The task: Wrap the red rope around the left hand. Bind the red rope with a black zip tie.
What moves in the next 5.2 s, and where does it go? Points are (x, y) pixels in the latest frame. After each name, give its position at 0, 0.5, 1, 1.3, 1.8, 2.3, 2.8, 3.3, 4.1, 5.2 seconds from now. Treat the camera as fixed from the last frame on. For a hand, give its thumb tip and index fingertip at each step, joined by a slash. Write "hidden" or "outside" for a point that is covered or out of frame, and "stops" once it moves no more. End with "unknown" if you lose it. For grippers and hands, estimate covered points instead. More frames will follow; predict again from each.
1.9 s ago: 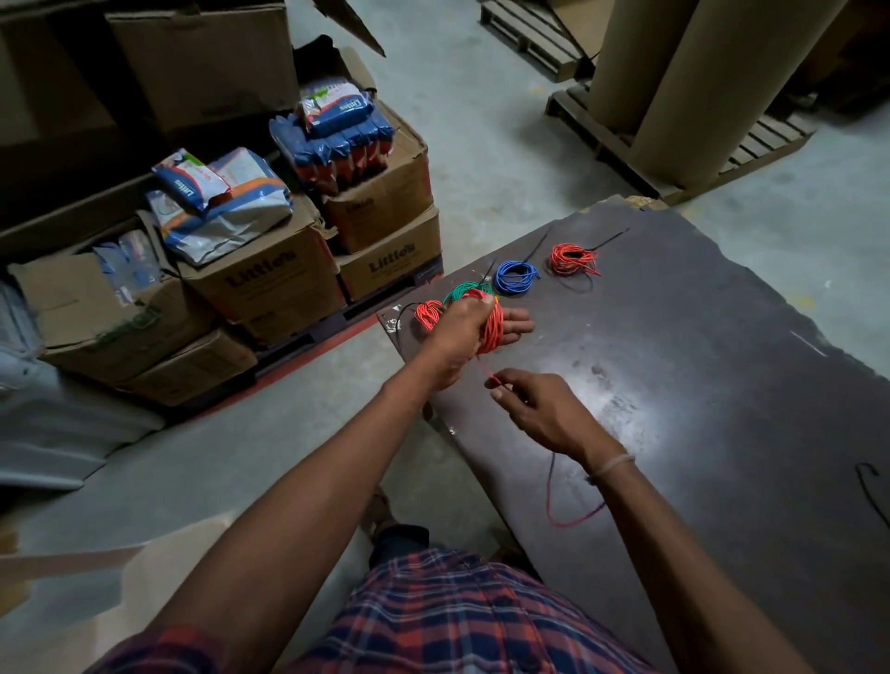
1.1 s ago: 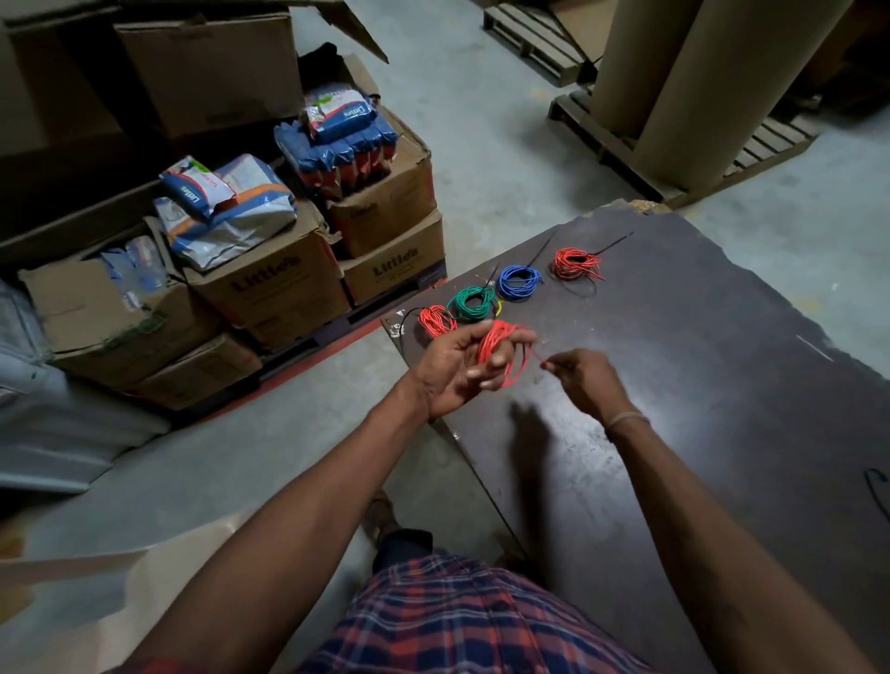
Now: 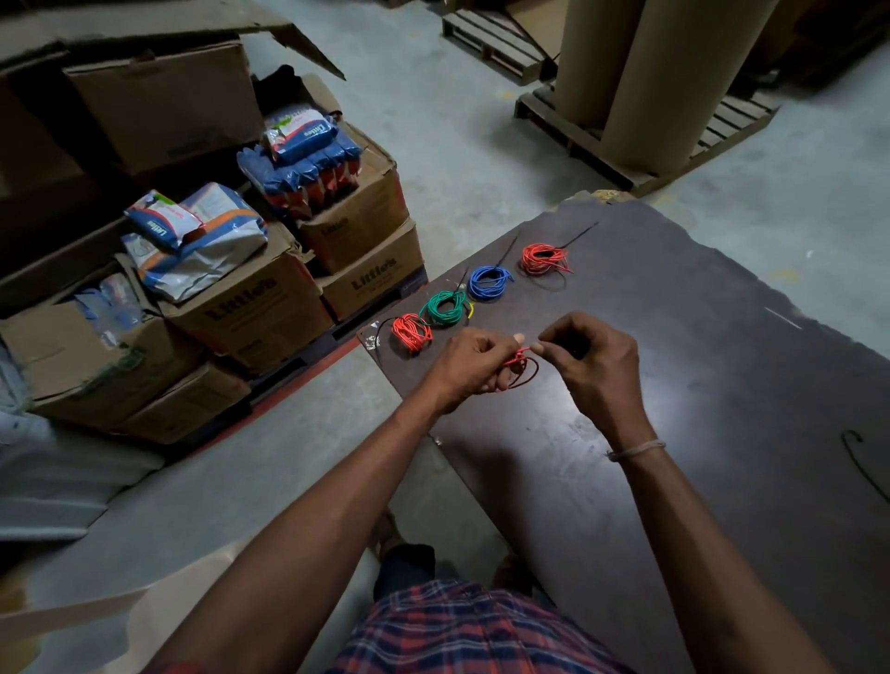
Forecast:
red rope: (517, 367) (589, 371) (637, 358) (674, 365) (700, 386) (668, 400) (637, 403) (591, 381) (534, 353) (485, 322)
black zip tie: (862, 470) (862, 470) (862, 470) (862, 470) (862, 470) (861, 460) (799, 454) (668, 364) (548, 325) (509, 284)
left hand: (518, 333)/(515, 368) (592, 336)/(587, 370) (640, 321)/(628, 351) (684, 327)/(668, 347) (702, 356)/(692, 357) (666, 366)/(654, 371) (633, 371)/(622, 375) (586, 348)/(580, 356) (541, 317)/(536, 324) (483, 286)/(485, 288)
right hand: (536, 344)/(545, 343) (618, 353)/(615, 354) (666, 349)/(666, 335) (702, 360)/(710, 347) (732, 386)/(730, 379) (857, 462)/(857, 459) (816, 465)/(818, 465) (683, 375)/(675, 367) (567, 331)/(564, 346) (507, 279)/(541, 259)

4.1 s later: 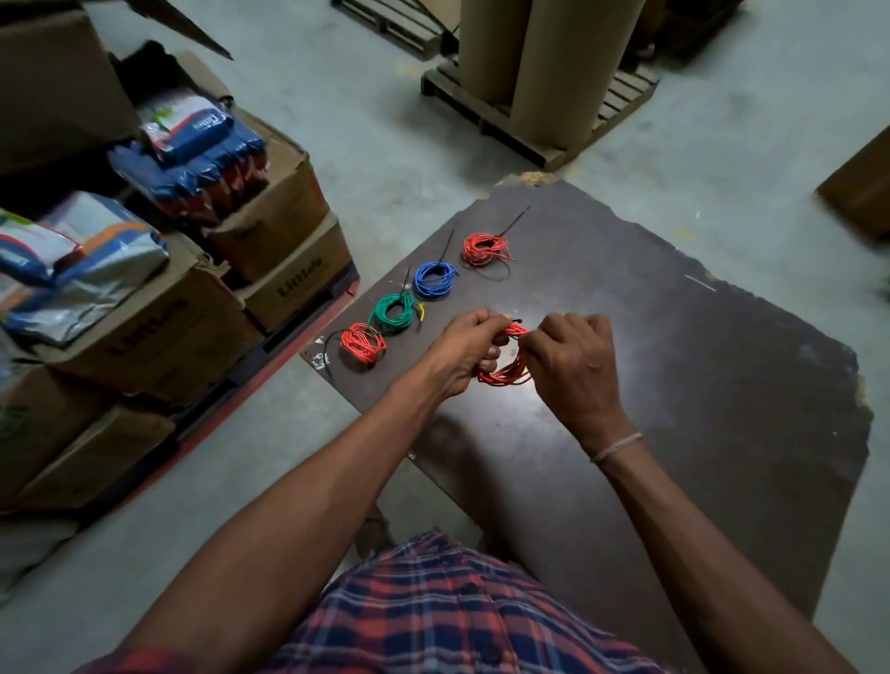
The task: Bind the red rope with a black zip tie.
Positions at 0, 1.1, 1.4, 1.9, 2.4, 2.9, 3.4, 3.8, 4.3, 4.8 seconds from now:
red rope: (506, 357) (454, 333) (442, 330) (434, 331) (429, 330) (430, 332) (429, 336) (427, 339) (421, 347) (413, 352)
black zip tie: (520, 329) (466, 292) (453, 287) (431, 285) (424, 294) (426, 295) (429, 303) (430, 307) (426, 315) (412, 297)
left hand: (508, 320)/(505, 327) (447, 296)/(448, 296) (436, 291)/(437, 293) (430, 288)/(431, 284) (426, 288)/(427, 288) (426, 292)/(426, 290) (434, 296)/(433, 295) (438, 302)/(440, 302) (430, 312)/(433, 308) (410, 305)/(413, 311)
right hand: (539, 334)/(539, 349) (478, 290)/(509, 264) (461, 293)/(486, 279) (452, 284)/(451, 281) (446, 291)/(445, 291) (448, 294)/(445, 293) (447, 298)/(451, 297) (449, 307)/(451, 310) (439, 294)/(435, 296) (452, 249)/(448, 253)

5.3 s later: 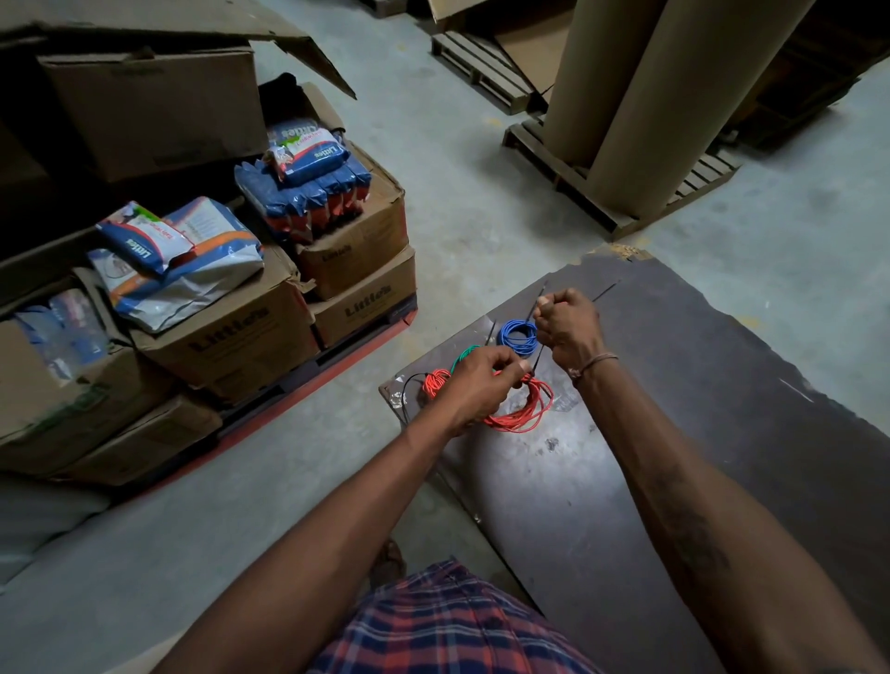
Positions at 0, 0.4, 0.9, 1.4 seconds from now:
red rope: (519, 404) (502, 381) (525, 368) (535, 377)
black zip tie: (537, 357) (512, 350) (546, 359) (559, 345)
left hand: (524, 358)/(524, 375) (500, 355)/(504, 354) (503, 335)/(503, 337) (469, 421)/(457, 373)
right hand: (546, 308)/(547, 304) (546, 309)/(542, 321) (537, 377)/(541, 371) (539, 380)/(564, 363)

